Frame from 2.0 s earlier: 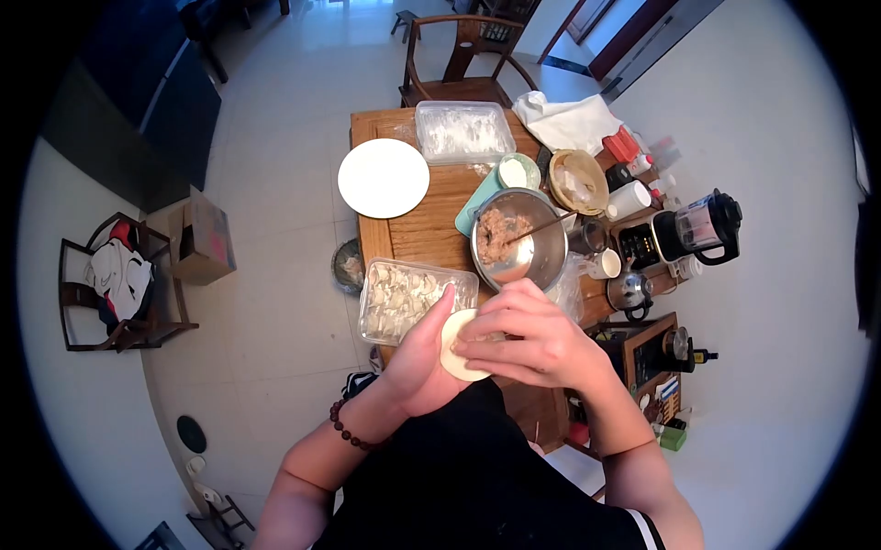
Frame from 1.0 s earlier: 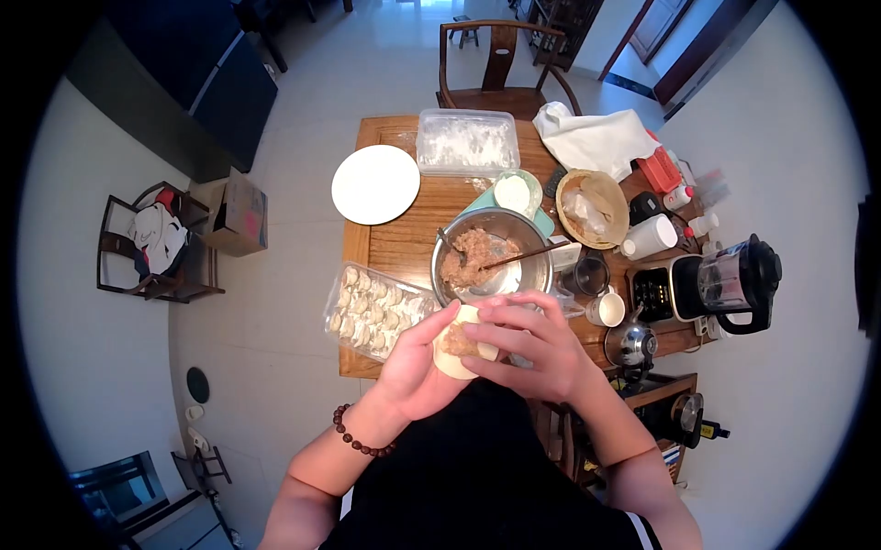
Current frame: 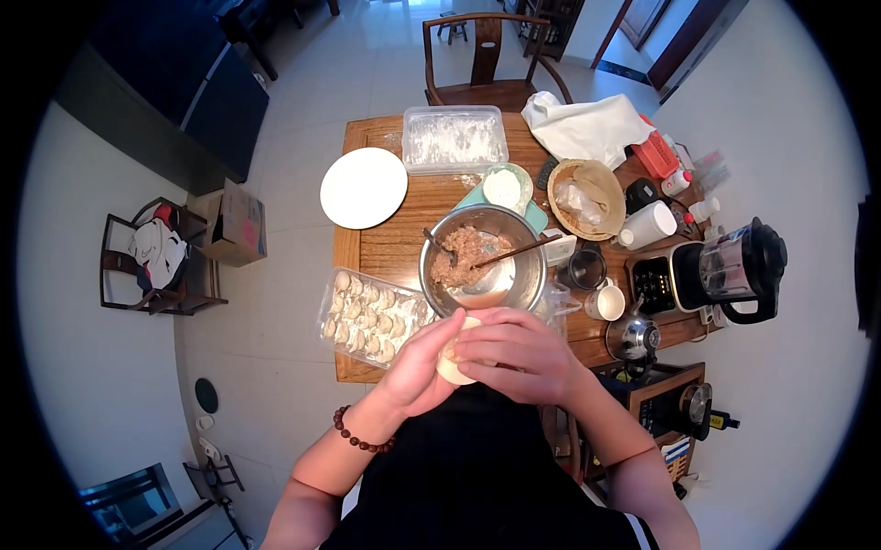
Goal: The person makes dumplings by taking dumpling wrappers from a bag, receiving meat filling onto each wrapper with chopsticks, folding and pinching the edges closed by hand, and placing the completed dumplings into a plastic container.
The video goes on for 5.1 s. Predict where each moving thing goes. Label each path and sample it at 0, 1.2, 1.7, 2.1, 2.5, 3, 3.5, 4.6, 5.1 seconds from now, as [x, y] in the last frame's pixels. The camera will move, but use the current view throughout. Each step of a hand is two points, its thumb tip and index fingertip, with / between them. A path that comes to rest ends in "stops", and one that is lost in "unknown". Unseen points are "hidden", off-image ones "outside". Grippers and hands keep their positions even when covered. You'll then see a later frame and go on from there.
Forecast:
meat-filled dumpling: [456, 353] [470, 339] [466, 338] [470, 323] [467, 330] [458, 322] [465, 342] [472, 336] [482, 317]
left hand: [453, 310]/[495, 309] [420, 282]/[482, 278] [430, 293]/[484, 279] [478, 341]/[481, 298] [479, 345]/[483, 307] [455, 337]/[468, 305] [464, 359]/[480, 333] [479, 360]/[483, 327] [483, 335]/[479, 299]
right hand: [481, 373]/[469, 362] [472, 351]/[473, 297] [472, 337]/[474, 300] [480, 330]/[489, 289] [477, 330]/[477, 315] [479, 355]/[475, 287] [482, 355]/[480, 330] [476, 339]/[476, 313] [488, 328]/[494, 289]

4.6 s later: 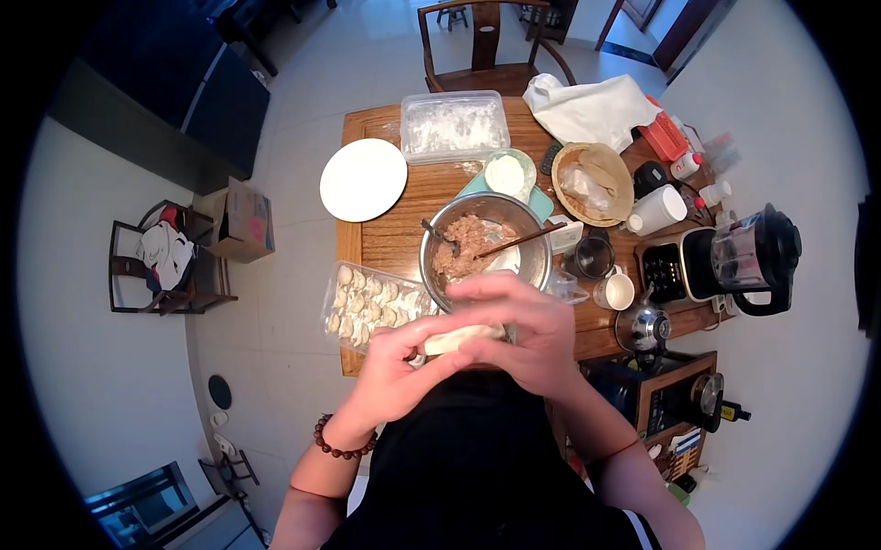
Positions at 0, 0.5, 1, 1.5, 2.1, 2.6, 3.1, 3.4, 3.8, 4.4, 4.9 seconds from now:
meat-filled dumpling: [461, 338] [473, 317] [463, 325] [463, 363] [466, 368] [467, 372] [450, 312] [436, 305] [442, 305] [464, 297] [471, 307]
left hand: [470, 363]/[475, 327] [475, 336]/[468, 298] [478, 336]/[462, 299] [466, 380]/[465, 338] [468, 389]/[470, 345] [468, 389]/[473, 348] [456, 330]/[453, 296] [443, 317]/[439, 285] [453, 315]/[446, 290] [464, 309]/[458, 281] [461, 332]/[459, 300]
right hand: [464, 342]/[463, 315] [479, 329]/[484, 287] [478, 323]/[483, 305] [492, 384]/[491, 319] [481, 394]/[476, 339] [484, 390]/[487, 358] [469, 326]/[472, 264] [451, 313]/[444, 277] [462, 300]/[457, 288] [477, 289]/[460, 268] [480, 282]/[453, 278]

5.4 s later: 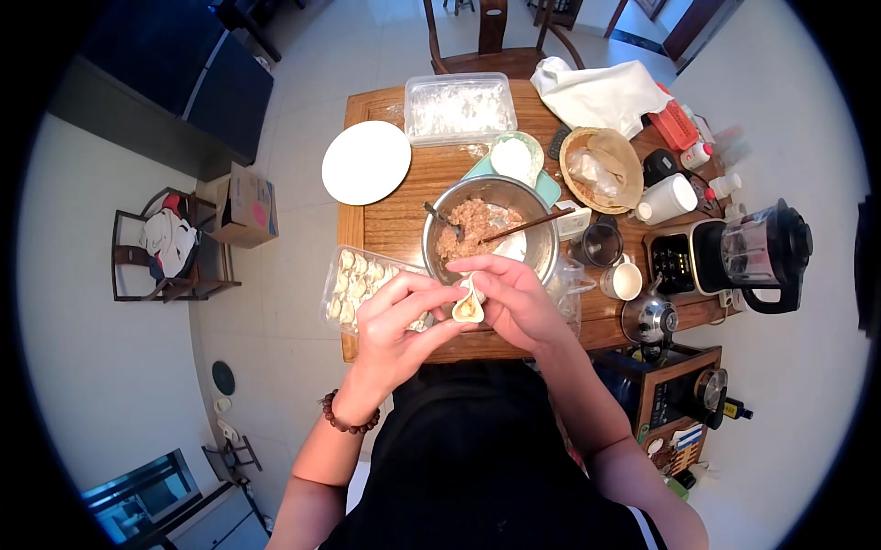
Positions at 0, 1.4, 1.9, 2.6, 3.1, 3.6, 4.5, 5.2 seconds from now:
meat-filled dumpling: [468, 302] [465, 299] [464, 295] [434, 325] [350, 348] [319, 363] [311, 376] [325, 381]
left hand: [467, 322]/[459, 291] [482, 320]/[467, 282] [471, 305]/[460, 292] [421, 363]/[412, 316] [351, 375]/[334, 348] [325, 387]/[305, 348] [316, 378]/[305, 359] [321, 376]/[320, 354]
right hand: [479, 276]/[453, 265] [479, 288]/[459, 274] [478, 297]/[457, 273] [448, 294]/[421, 294] [361, 340]/[345, 323] [327, 361]/[325, 329] [315, 380]/[314, 373] [342, 384]/[337, 378]

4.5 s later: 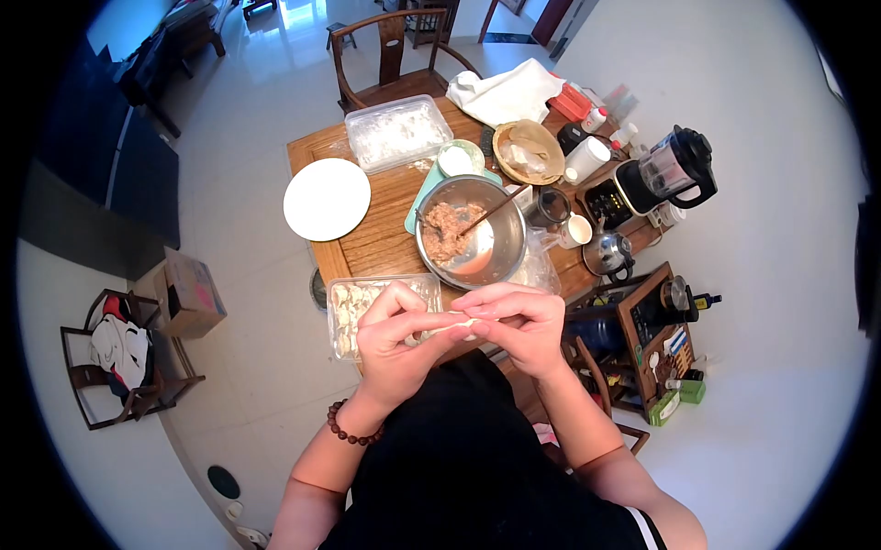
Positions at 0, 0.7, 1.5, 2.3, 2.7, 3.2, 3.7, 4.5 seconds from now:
meat-filled dumpling: [465, 324] [477, 324] [480, 322] [486, 339] [484, 338] [481, 317] [494, 297] [493, 276]
left hand: [464, 330]/[458, 310] [466, 326]/[464, 303] [470, 340]/[474, 304] [479, 351]/[485, 315] [473, 355]/[482, 319] [481, 340]/[486, 305] [478, 311]/[479, 293] [482, 301]/[477, 289]
right hand: [471, 326]/[473, 316] [496, 314]/[492, 310] [500, 326]/[498, 308] [490, 342]/[485, 327] [505, 347]/[497, 325] [494, 343]/[487, 311] [510, 291]/[506, 277] [504, 283]/[494, 260]

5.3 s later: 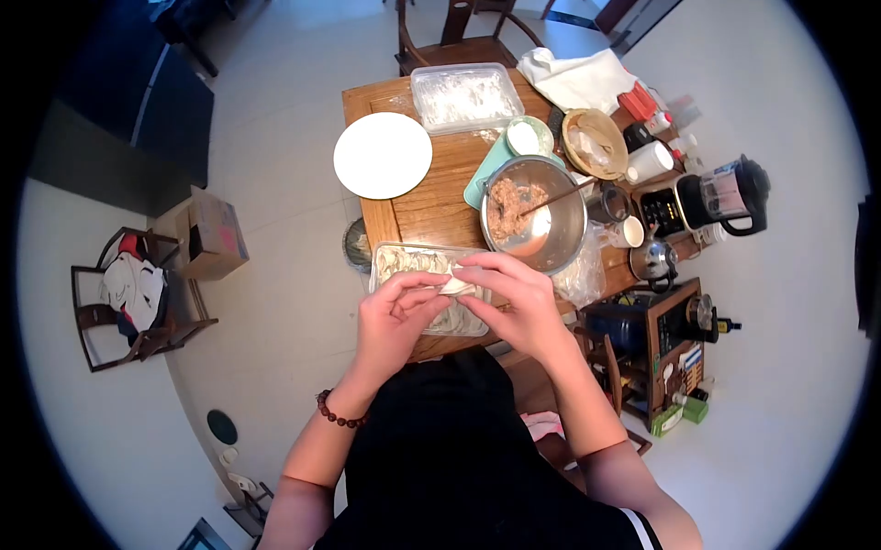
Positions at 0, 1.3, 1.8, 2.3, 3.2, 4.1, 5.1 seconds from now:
left hand: [441, 301]/[439, 280] [389, 286]/[396, 285] [395, 286]/[401, 285] [401, 285]/[407, 284] [571, 276]/[574, 277] [596, 260]/[593, 259] [597, 251]/[595, 251]
right hand: [470, 298]/[465, 271] [462, 269]/[454, 262] [460, 271]/[455, 267] [464, 270]/[456, 260] [604, 274]/[605, 267] [585, 257]/[583, 250] [587, 256]/[583, 247]

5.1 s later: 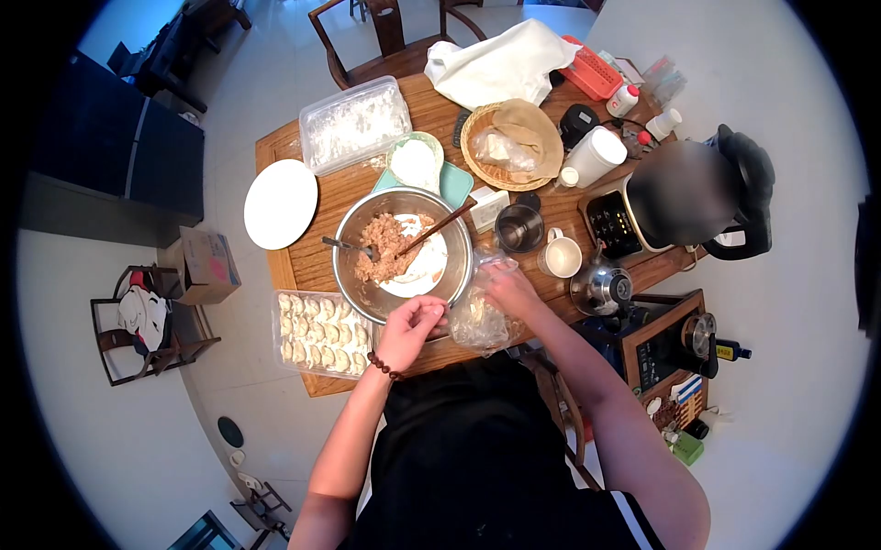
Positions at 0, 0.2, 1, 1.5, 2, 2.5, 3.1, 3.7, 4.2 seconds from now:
round dumpling wrapper: hidden hidden hidden hidden hidden [481, 300] [486, 306] [410, 330] [332, 342]
clear plastic wrapper bag: [483, 307] [482, 306] [483, 305] [482, 304] [483, 304] [484, 303] [494, 288] stops
left hand: [439, 310]/[446, 307] [439, 310]/[446, 307] [439, 310]/[445, 307] [437, 310]/[444, 307] [439, 308]/[445, 307] [449, 310]/[455, 307] [468, 311]/[475, 311] [392, 328]/[393, 318] [323, 341]/[328, 332]
right hand: [484, 297]/[480, 286] [483, 295]/[484, 285] [479, 283]/[483, 268] [480, 284]/[482, 270] [482, 268]/[485, 263] [478, 291]/[481, 279] [495, 310]/[493, 301] [414, 323]/[414, 314] [336, 340]/[340, 330]

